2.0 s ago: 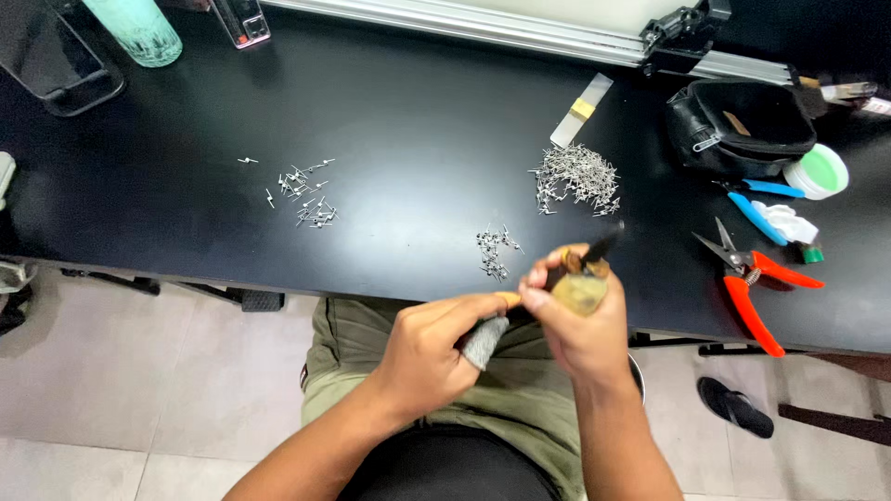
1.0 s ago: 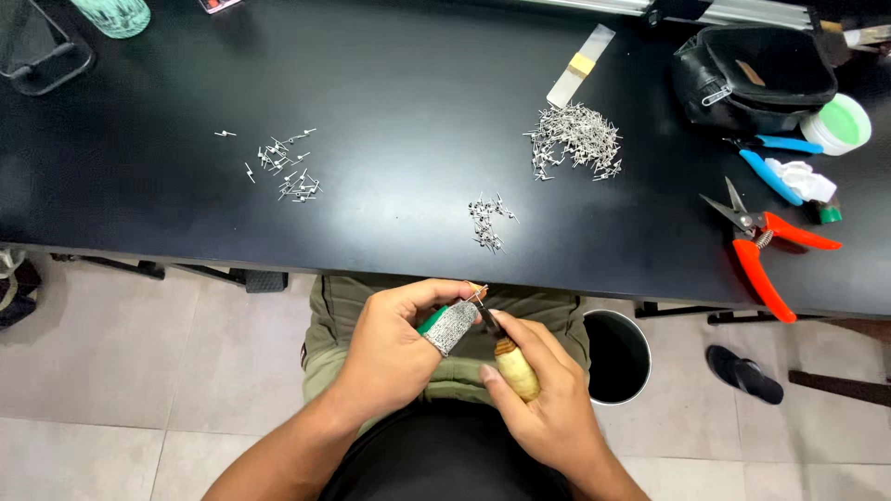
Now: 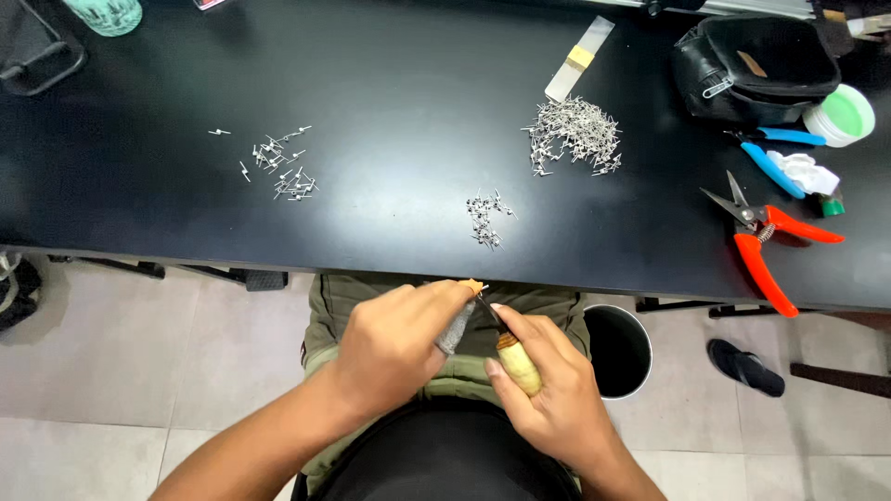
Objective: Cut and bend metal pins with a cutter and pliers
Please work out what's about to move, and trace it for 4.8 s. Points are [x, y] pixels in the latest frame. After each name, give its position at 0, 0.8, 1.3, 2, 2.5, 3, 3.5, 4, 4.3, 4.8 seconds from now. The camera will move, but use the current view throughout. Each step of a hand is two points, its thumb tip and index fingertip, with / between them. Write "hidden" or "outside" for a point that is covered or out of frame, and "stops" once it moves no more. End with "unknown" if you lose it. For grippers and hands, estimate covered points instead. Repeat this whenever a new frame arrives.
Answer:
pliers with yellow padded handle: [514, 356] [509, 359] [506, 354] [508, 356] [515, 354] [519, 358] [530, 338] [533, 397] [534, 396] [610, 237]
green-handled tool: [434, 311] [427, 303] [434, 309] [432, 314] [443, 326] [453, 338] [423, 348] [377, 309] [350, 287] [306, 251]
left hand: [423, 326]/[472, 288] [434, 313]/[470, 286] [445, 317]/[478, 288] [445, 320]/[478, 296] [422, 330]/[466, 301] [470, 296]/[476, 304] [448, 339]/[454, 329] [443, 429]/[432, 427] [445, 414]/[427, 421] [337, 225]/[325, 200]
right hand: [492, 363]/[498, 310] [488, 370]/[491, 318] [488, 364]/[494, 313] [489, 367]/[491, 313] [493, 365]/[496, 311] [500, 366]/[498, 313] [526, 355]/[511, 318] [545, 412]/[503, 393] [528, 392]/[499, 390] [557, 252]/[604, 181]

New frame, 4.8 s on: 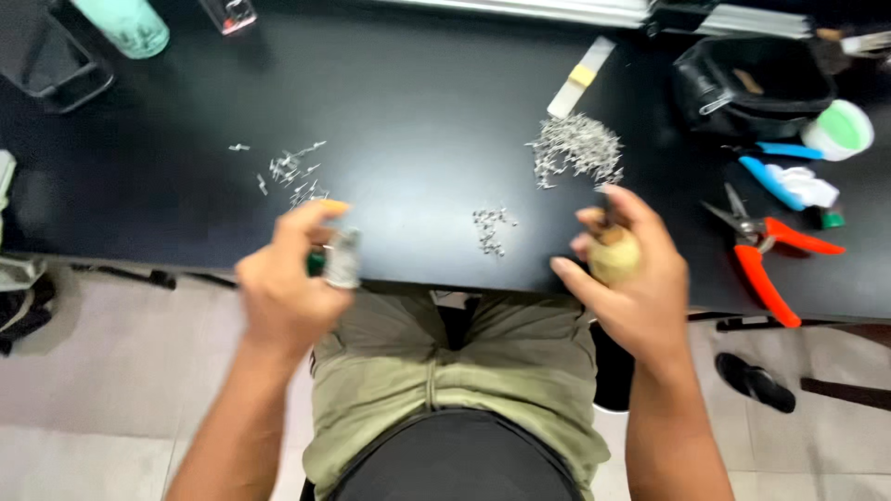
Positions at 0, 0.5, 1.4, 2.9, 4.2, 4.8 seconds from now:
pliers with yellow padded handle: [611, 248] [528, 218] [622, 303] [530, 360] [518, 362] [569, 331]
green-handled tool: [317, 260] [275, 224] [505, 327] hidden [444, 310] [412, 299]
small metal pin: hidden hidden hidden [503, 285] [491, 297] [461, 282]
left hand: [347, 236]/[337, 212] [279, 218]/[275, 194] [522, 326]/[552, 304] [479, 293]/[493, 282] [465, 317]/[490, 302] [453, 298]/[462, 288]
right hand: [559, 262]/[604, 194] [524, 233]/[518, 210] [564, 311]/[586, 290] [508, 368]/[517, 314] [498, 371]/[503, 321] [536, 341]/[548, 290]

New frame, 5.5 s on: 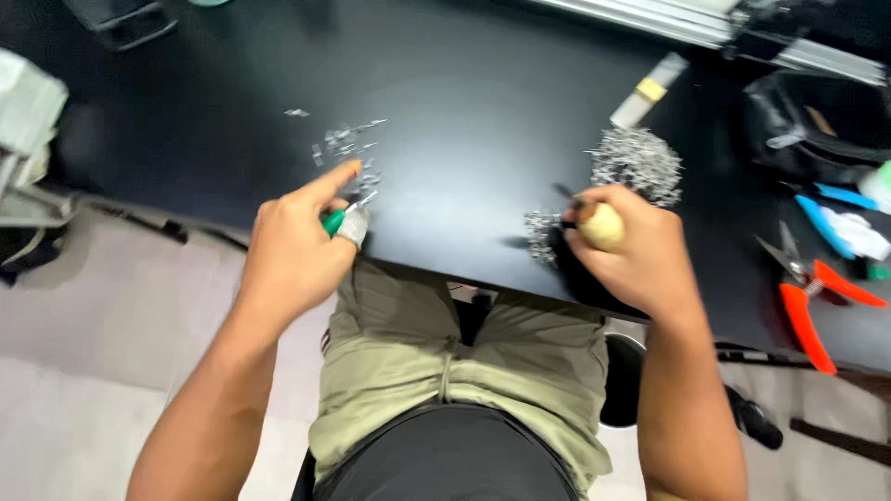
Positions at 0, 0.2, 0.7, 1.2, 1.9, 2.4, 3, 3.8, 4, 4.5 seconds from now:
pliers with yellow padded handle: [596, 221] [569, 218] [589, 224] [597, 226] [657, 263] [627, 322] [567, 365] stops
green-handled tool: [334, 221] [396, 235] [487, 267] [486, 281] [511, 303] [519, 331] [497, 314] [496, 315] [496, 315] [490, 308]
small metal pin: hidden hidden hidden hidden hidden [564, 322] [545, 295] [549, 297] [545, 299] [540, 296]
left hand: [347, 230]/[357, 172] [418, 238]/[433, 201] [511, 273]/[530, 243] [508, 287]/[527, 260] [531, 309]/[561, 281] [559, 335]/[577, 316] [533, 317]/[549, 297] [519, 316]/[547, 293] [535, 318]/[547, 303] [520, 316]/[543, 306]
right hand: [567, 239]/[576, 205] [555, 237]/[561, 209] [571, 240]/[574, 208] [570, 241]/[574, 212] [591, 270]/[628, 242] [566, 320]/[593, 301] [543, 369]/[552, 317] [546, 368]/[557, 319] [545, 371]/[556, 320] [539, 373]/[547, 323]

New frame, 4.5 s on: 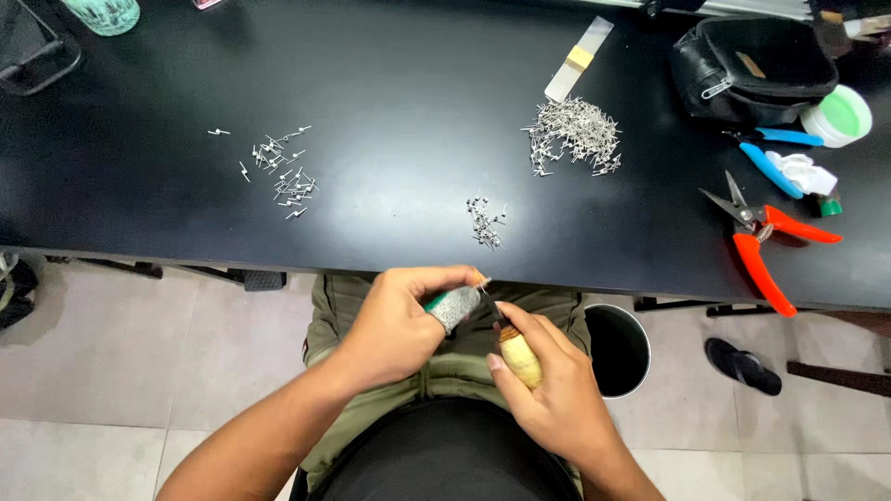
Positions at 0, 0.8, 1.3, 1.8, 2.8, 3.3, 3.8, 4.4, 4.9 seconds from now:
pliers with yellow padded handle: [515, 349] [523, 349] [519, 352] [510, 355] [536, 391] [544, 368] [561, 221] [566, 187] [597, 305]
green-handled tool: [434, 302] [437, 312] [439, 318] hidden hidden hidden [274, 231] [369, 277] [488, 346]
left hand: [465, 305]/[487, 291] [446, 313]/[478, 284] [463, 315]/[463, 280] [461, 309]/[467, 294] [444, 417]/[441, 412] [441, 379]/[410, 407] [300, 202]/[287, 192] [400, 267]/[405, 239] [500, 335]/[532, 316]
right hand: [494, 359]/[497, 308] [500, 363]/[503, 311] [499, 363]/[499, 314] [501, 359]/[499, 312] [520, 395]/[501, 384] [532, 375]/[519, 357] [532, 235]/[540, 202] [528, 205]/[539, 174] [548, 318]/[568, 291]

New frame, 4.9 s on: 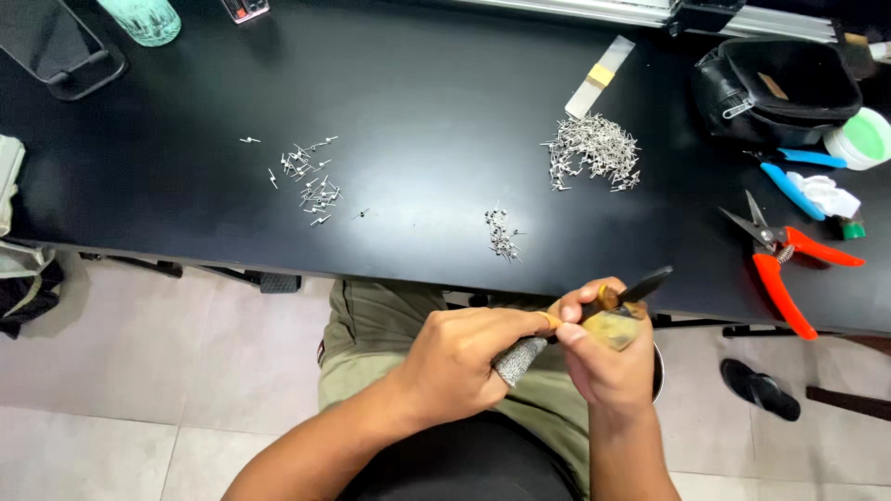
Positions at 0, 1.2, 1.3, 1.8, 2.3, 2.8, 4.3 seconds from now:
pliers with yellow padded handle: [614, 317] [532, 364] stops
green-handled tool: [504, 354] [454, 316] [456, 316] [454, 317] [453, 318] [452, 319] hidden
left hand: [516, 343]/[550, 325] [490, 315]/[507, 291] [493, 317]/[507, 291] [447, 325]/[500, 283] [449, 341]/[499, 297] [493, 316]/[506, 307] [446, 338]/[489, 302]
right hand: [564, 328]/[585, 302] [514, 368]/[519, 315] [513, 366]/[519, 313] [510, 367]/[518, 312] [513, 374]/[520, 318] [510, 368]/[517, 316] [511, 368]/[512, 317]

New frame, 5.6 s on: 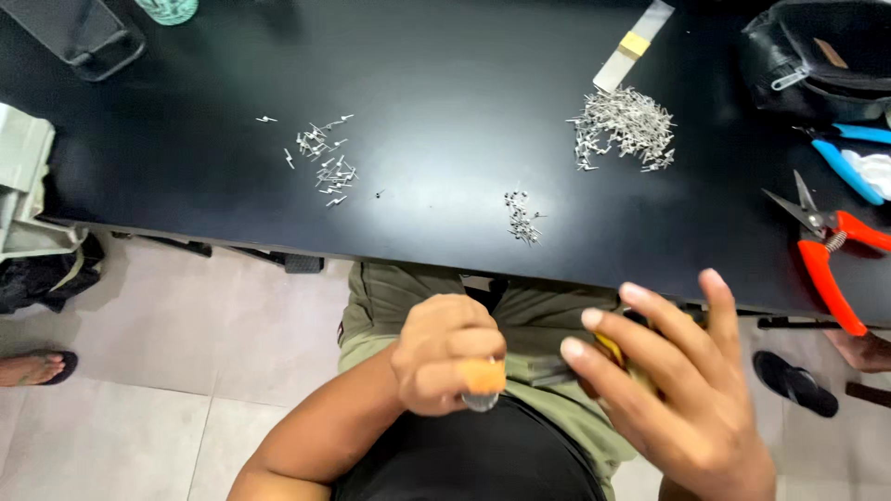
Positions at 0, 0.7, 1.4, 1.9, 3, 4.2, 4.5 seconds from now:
pliers with yellow padded handle: [601, 356] [579, 390] [658, 265] [691, 233] [691, 233] [674, 228] [722, 211]
green-handled tool: hidden hidden hidden [506, 302] [512, 322] [286, 196] [279, 179]
red-handled cutter: [828, 239] [828, 239] [828, 239] [830, 243] [548, 324] [832, 258] [832, 258]
left hand: [491, 387]/[488, 373] [475, 405]/[475, 401] [503, 372]/[508, 345] [507, 245]/[523, 248] [517, 265]/[529, 272] [300, 192]/[302, 162] [292, 172]/[292, 119]
right hand: [582, 362]/[572, 352] [575, 392]/[550, 380] [648, 280]/[646, 238] [792, 250]/[834, 208] [537, 349]/[554, 285] [658, 241]/[678, 187] [706, 206]/[726, 169]

